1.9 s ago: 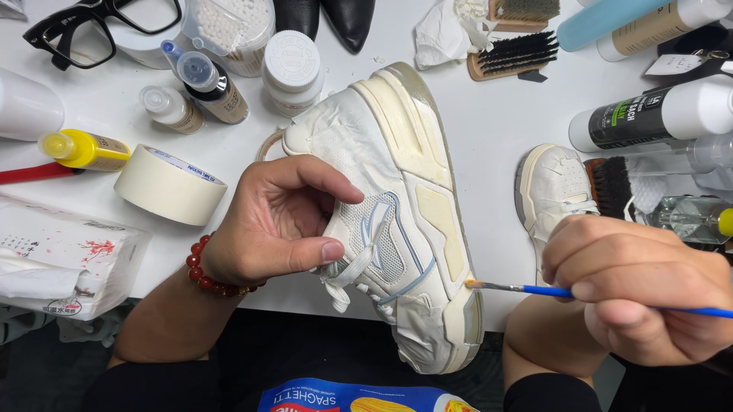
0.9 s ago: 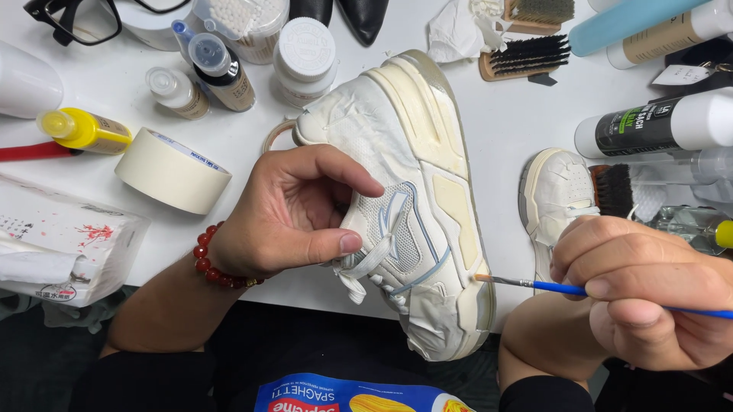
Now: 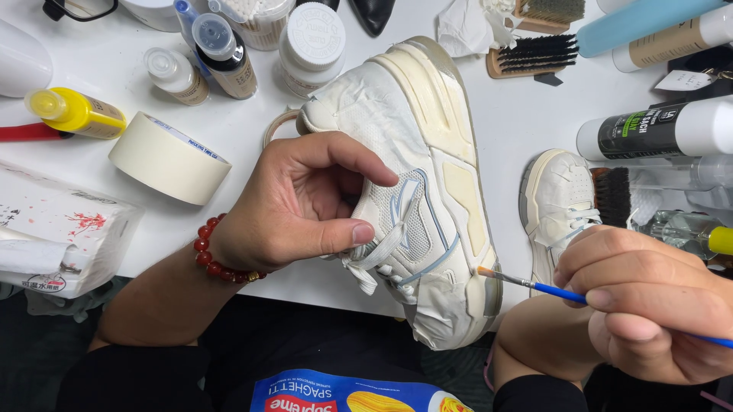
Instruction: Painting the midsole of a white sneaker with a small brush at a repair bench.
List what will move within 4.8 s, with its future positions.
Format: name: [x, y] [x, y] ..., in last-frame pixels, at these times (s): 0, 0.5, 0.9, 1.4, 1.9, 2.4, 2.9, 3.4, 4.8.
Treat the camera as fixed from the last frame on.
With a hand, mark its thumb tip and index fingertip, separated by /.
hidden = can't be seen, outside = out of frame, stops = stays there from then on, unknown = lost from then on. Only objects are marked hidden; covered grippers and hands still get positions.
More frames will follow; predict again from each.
white sneaker with masking tape: [410, 189] [410, 199] [416, 197] [427, 211] [433, 208] [436, 213] [433, 215] [432, 217] [430, 225]
small blue-handled paintbrush: [607, 306] [597, 296] [606, 287] [633, 237] [644, 210] [636, 209] [637, 213] [642, 193] [645, 213]
left hand: [362, 232]/[388, 178] [372, 251]/[403, 195] [370, 255]/[398, 205] [363, 249]/[387, 202] [368, 245]/[391, 202] [376, 256]/[396, 217] [373, 255]/[395, 218] [370, 260]/[391, 222] [366, 276]/[390, 244]
right hand: [614, 312]/[600, 292] [588, 287]/[588, 269] [580, 278]/[577, 265] [640, 236]/[603, 234] [641, 200]/[602, 201] [656, 206]/[610, 199] [668, 211]/[622, 197] [693, 192]/[645, 179] [682, 218]/[639, 203]

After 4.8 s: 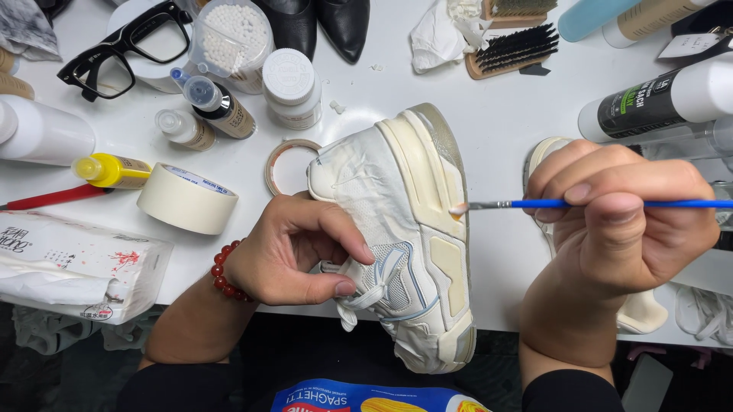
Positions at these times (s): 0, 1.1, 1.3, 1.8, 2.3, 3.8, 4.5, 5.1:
white sneaker with masking tape: [401, 235] [401, 237] [402, 239] [400, 239] [404, 239] [492, 304] [477, 297] [469, 297]
small blue-handled paintbrush: [596, 204] [592, 199] [584, 240] [584, 264] [594, 236] outside outside outside
left hand: [343, 289]/[361, 256] [348, 309]/[372, 279] [349, 309]/[374, 277] [349, 312]/[372, 276] [348, 304]/[373, 274] [413, 361]/[447, 360] [406, 376]/[438, 399] [402, 391]/[417, 391]
right hand: [625, 206]/[594, 193] [665, 212]/[611, 192] [680, 244]/[618, 222] [647, 302]/[611, 253] [687, 257]/[629, 217] outside/[719, 346] outside/[710, 244] outside/[709, 236]

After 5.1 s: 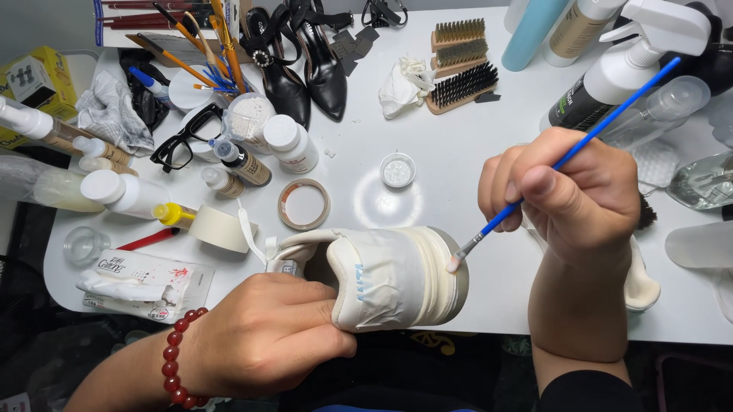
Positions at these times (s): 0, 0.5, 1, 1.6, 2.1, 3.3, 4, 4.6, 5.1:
white sneaker with masking tape: [378, 277] [373, 275] [371, 263] [370, 259] [374, 261] [374, 264] [377, 265] [311, 162] [356, 143]
small blue-handled paintbrush: [567, 158] [566, 176] [570, 204] [582, 202] [555, 181] [513, 154] [547, 142] [624, 151] [632, 202]
left hand: [333, 350]/[338, 344] [330, 352]/[333, 339] [328, 349]/[324, 334] [329, 349]/[320, 334] [331, 348]/[325, 334] [330, 354]/[356, 330] [324, 358]/[345, 330] [281, 135]/[269, 124] [309, 144]/[276, 73]
right hand: [542, 175]/[523, 196] [548, 194]/[520, 217] [564, 213]/[531, 232] [573, 208]/[540, 230] [538, 199]/[514, 215] [500, 168]/[488, 190] [533, 146]/[514, 180] [684, 130]/[633, 151] [701, 220]/[629, 202]

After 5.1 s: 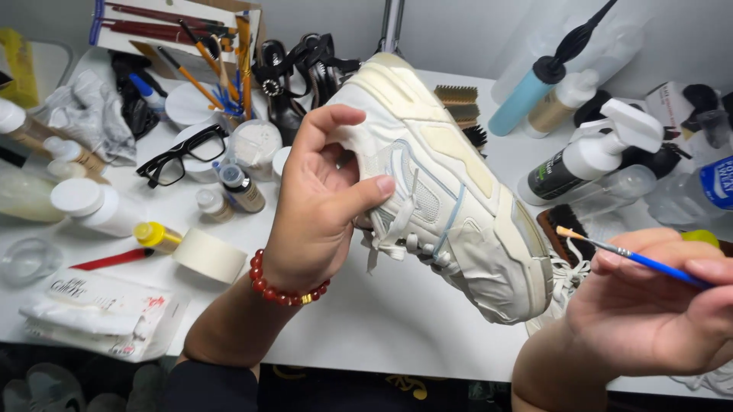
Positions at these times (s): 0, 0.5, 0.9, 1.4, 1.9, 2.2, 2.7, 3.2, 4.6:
white sneaker with masking tape: [438, 192] [428, 178] [422, 182] [410, 174] [405, 158] [405, 157] [407, 153] [410, 157] [411, 161]
small blue-handled paintbrush: [670, 271] [639, 252] [604, 251] [578, 248] [574, 247] [573, 244] [543, 211] [531, 212] [549, 223]
left hand: [388, 187]/[362, 113] [383, 162]/[374, 115] [385, 176]/[378, 138] [379, 178]/[372, 145] [387, 178]/[377, 148] [389, 179]/[380, 148] [385, 178]/[376, 148] [384, 169]/[372, 137] [376, 153]/[360, 121]
right hand: outside/[665, 270] [701, 277]/[650, 254] [671, 267]/[623, 246] [631, 252]/[602, 239] [626, 251]/[598, 238] [625, 247]/[596, 236] [567, 201]/[566, 195] [516, 197]/[524, 194] [546, 214]/[546, 208]

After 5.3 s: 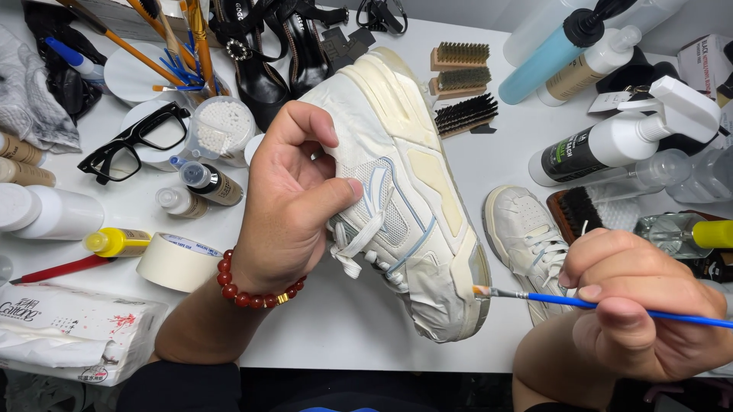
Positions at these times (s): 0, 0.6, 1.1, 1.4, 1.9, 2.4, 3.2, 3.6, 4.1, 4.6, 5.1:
white sneaker with masking tape: [401, 197] [411, 204] [413, 211] [408, 208] [347, 196] [170, 337] outside outside outside [67, 411] [71, 404]
small blue-handled paintbrush: [607, 307] [622, 310] [640, 287] [660, 290] [680, 289] [616, 278] [458, 166] [444, 198] [442, 178] [423, 140] [402, 108]
small round cup of white paint: hidden hidden hidden hidden hidden [390, 221] [390, 221] [390, 221] [396, 193] [377, 149] [366, 117]
left hand: [356, 187]/[331, 138] [357, 188]/[334, 136] [359, 196]/[339, 141] [354, 191]/[330, 140] [256, 200]/[199, 137] [54, 406]/outside outside outside outside outside outside
right hand: [628, 290]/[604, 277] [610, 290]/[592, 281] [647, 269]/[628, 262] [700, 293]/[666, 278] outside/[690, 296] [710, 322]/[609, 285] [448, 164]/[444, 160] [433, 198]/[433, 191] [430, 177]/[429, 171] [411, 139]/[410, 132] [394, 109]/[393, 102]

